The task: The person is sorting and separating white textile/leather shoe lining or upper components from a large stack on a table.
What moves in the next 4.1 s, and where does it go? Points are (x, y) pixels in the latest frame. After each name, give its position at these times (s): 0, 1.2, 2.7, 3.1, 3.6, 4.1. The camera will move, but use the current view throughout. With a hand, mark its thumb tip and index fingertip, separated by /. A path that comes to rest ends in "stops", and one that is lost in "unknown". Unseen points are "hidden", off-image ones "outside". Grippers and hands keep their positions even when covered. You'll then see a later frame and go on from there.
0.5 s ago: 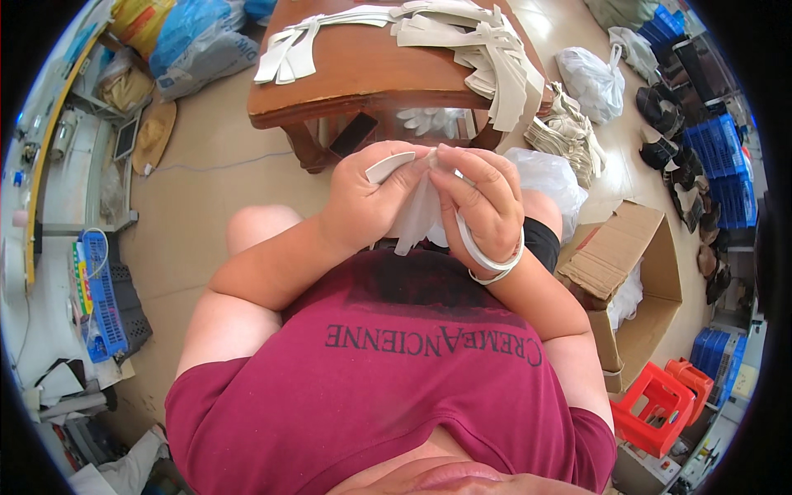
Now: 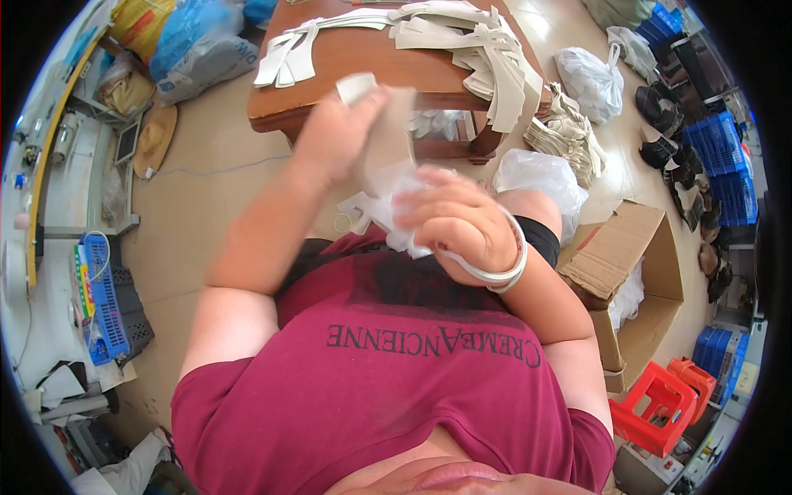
large cream shoe lining piece: (384, 136) (195, 117) (492, 21) (491, 33) (484, 44) (484, 44)
narrow branched cream shoe lining piece: hidden hidden (417, 84) (408, 68) (381, 85) (433, 144)
bunch of translucent white backing film: (394, 210) (408, 210) (436, 188) (468, 173) (467, 178) (424, 205)
right hand: (435, 219)/(433, 221) (423, 217)/(431, 206) (471, 134)/(486, 141) (517, 106)/(530, 112) (506, 133)/(526, 139) (441, 183)/(441, 175)

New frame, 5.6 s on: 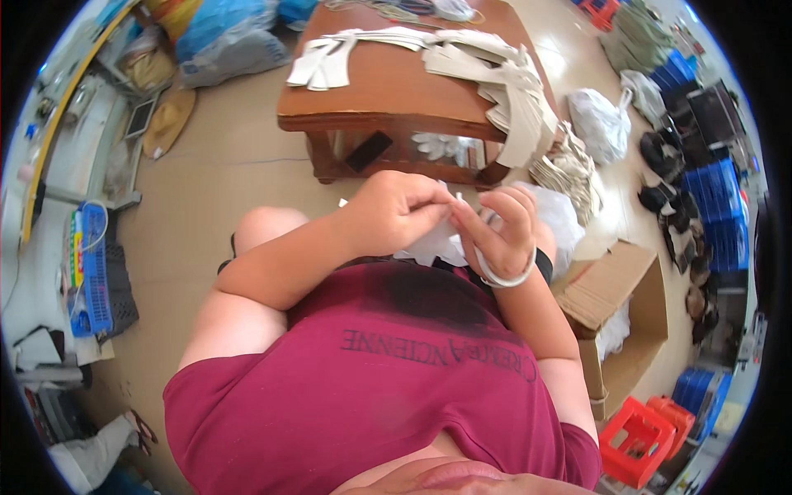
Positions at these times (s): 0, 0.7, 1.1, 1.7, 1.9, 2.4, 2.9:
narrow branched cream shoe lining piece: (450, 203) (455, 201) (461, 206) (461, 204) (458, 203) (453, 188) (327, 125)
bunch of translucent white backing film: (433, 244) (445, 242) (446, 244) (444, 249) (442, 249) (434, 241) (429, 226)
left hand: (446, 214)/(455, 214) (442, 193)/(456, 183) (441, 213)/(462, 204) (447, 210)/(453, 206) (449, 207)/(455, 201) (442, 188)/(452, 184) (254, 49)/(260, 42)
right hand: (458, 217)/(457, 205) (466, 225)/(468, 211) (466, 216)/(474, 191) (467, 218)/(472, 208) (468, 219)/(471, 207) (469, 217)/(466, 204) (460, 265)/(463, 260)

